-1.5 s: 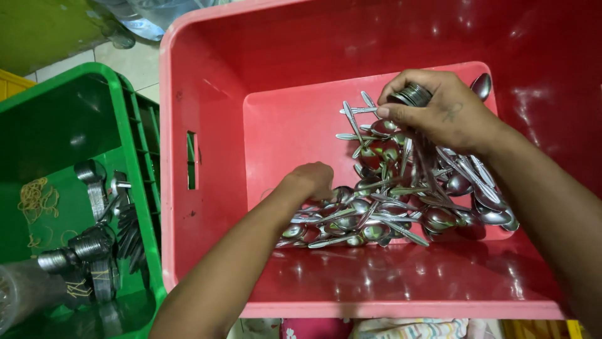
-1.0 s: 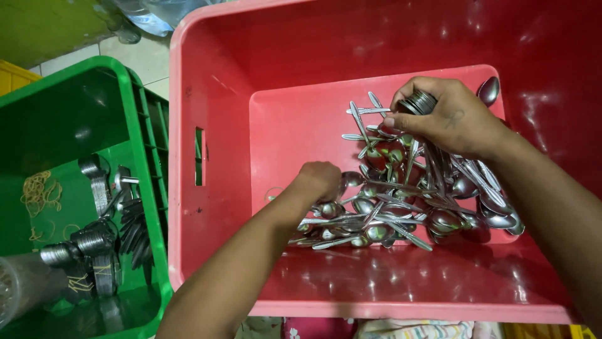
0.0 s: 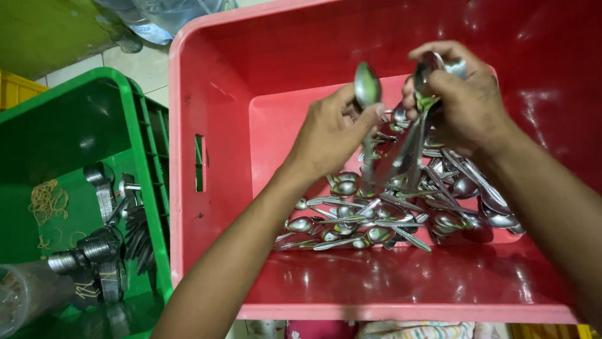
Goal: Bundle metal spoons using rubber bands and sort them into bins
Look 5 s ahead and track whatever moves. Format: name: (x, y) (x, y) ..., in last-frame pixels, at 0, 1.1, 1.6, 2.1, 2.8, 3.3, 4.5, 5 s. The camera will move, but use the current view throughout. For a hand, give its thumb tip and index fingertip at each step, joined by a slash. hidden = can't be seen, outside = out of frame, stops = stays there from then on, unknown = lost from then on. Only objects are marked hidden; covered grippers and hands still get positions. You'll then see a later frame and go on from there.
stack of metal spoons: (421, 113) (425, 121) (404, 140) (416, 127) (407, 144) (424, 137) (448, 115) (437, 129)
metal spoon: hidden hidden (343, 175) (348, 180) (411, 163) hidden hidden hidden
left hand: (379, 116)/(377, 104) (329, 174)/(320, 182) (366, 119)/(363, 122) (341, 171)/(337, 167) (364, 95)/(363, 87) (332, 151)/(346, 138) (358, 128)/(356, 138) (385, 73)/(382, 66)
right hand: (421, 78)/(413, 56) (413, 72)/(415, 64) (375, 132)/(375, 108) (418, 109)/(394, 86) (390, 133)/(381, 116) (429, 112)/(404, 83) (428, 88)/(446, 62) (430, 107)/(421, 83)

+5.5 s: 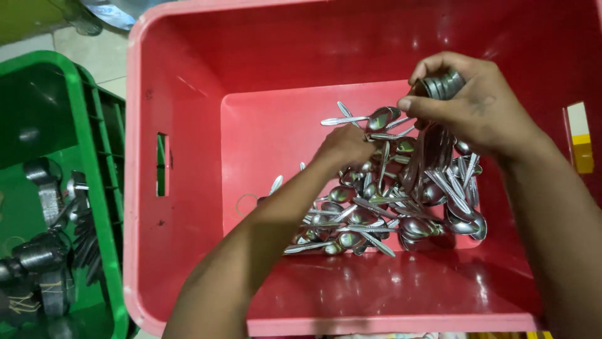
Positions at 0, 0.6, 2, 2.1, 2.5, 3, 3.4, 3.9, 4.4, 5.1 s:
stack of metal spoons: (435, 127) (442, 114) (465, 98) (458, 104) (440, 116) (456, 105) (425, 124) (372, 167) (381, 238) (363, 222)
metal spoon: hidden hidden hidden hidden hidden (382, 118) (363, 114) hidden hidden hidden
left hand: (365, 151)/(365, 156) (354, 114)/(341, 121) (367, 129)/(356, 124) (358, 126)/(357, 136) (403, 83)/(401, 81) (363, 125)/(370, 117) (366, 81)/(364, 78) (366, 124)/(360, 108) (361, 290)/(359, 253) (341, 241)/(336, 222)
right hand: (407, 110)/(414, 87) (439, 85)/(442, 42) (468, 71)/(472, 22) (448, 72)/(457, 37) (418, 102)/(431, 72) (454, 74)/(462, 47) (413, 87)/(422, 64) (361, 140)/(369, 81) (378, 193)/(396, 143) (351, 173)/(375, 140)

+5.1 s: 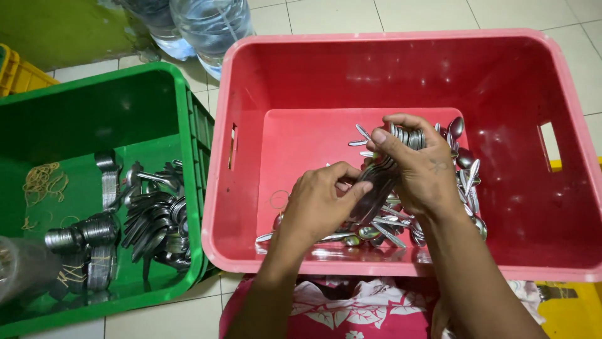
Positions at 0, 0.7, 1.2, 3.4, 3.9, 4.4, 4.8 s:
stack of metal spoons: (382, 176) (389, 182) (381, 179) hidden hidden (181, 289) (204, 243)
yellow rubber band: hidden hidden hidden (62, 178) (62, 178) (10, 156) (161, 130)
left hand: (365, 190)/(360, 182) (373, 199)/(364, 212) (384, 197)/(380, 222) unknown
right hand: (376, 136)/(391, 120) (381, 132)/(395, 121) (381, 131)/(390, 119) (89, 173)/(96, 175) (85, 175)/(87, 175) (37, 146)/(36, 145) (217, 100)/(215, 109)

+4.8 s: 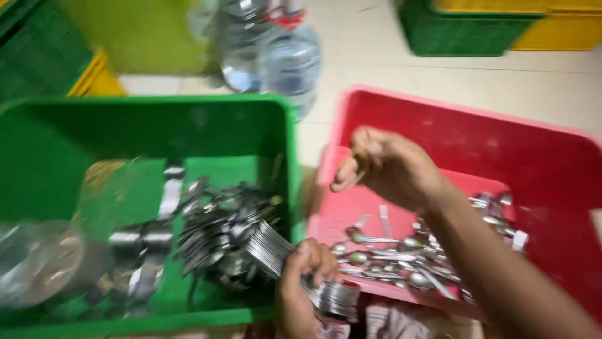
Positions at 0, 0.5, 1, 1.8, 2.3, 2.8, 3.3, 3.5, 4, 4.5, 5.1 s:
stack of metal spoons: (299, 268) (475, 255) (478, 242) (447, 231) (435, 209) (452, 244) (407, 192) (428, 208) (428, 224) (417, 204) (416, 224)
yellow rubber band: (354, 165) (566, 253) (512, 218) (438, 236) (529, 218) (433, 247) (498, 189) (460, 211) (432, 231) (480, 199) (441, 220)
left hand: (305, 249)/(308, 270) (484, 277)/(462, 282) (486, 273)/(468, 273) (471, 236)/(446, 243) (438, 200)/(427, 224) (474, 256)/(434, 253) (397, 172)/(404, 201) (436, 201)/(417, 213) (442, 233)/(414, 241) (413, 190)/(416, 212) (432, 235)/(401, 233)
right hand: (372, 149)/(369, 155) (509, 287)/(496, 210) (480, 217)/(491, 222) (492, 248)/(456, 236) (551, 212)/(555, 180) (457, 242)/(441, 242) (538, 202)/(528, 170) (477, 212)/(475, 165) (454, 239)/(449, 244) (486, 220)/(487, 185) (454, 228)/(448, 207)

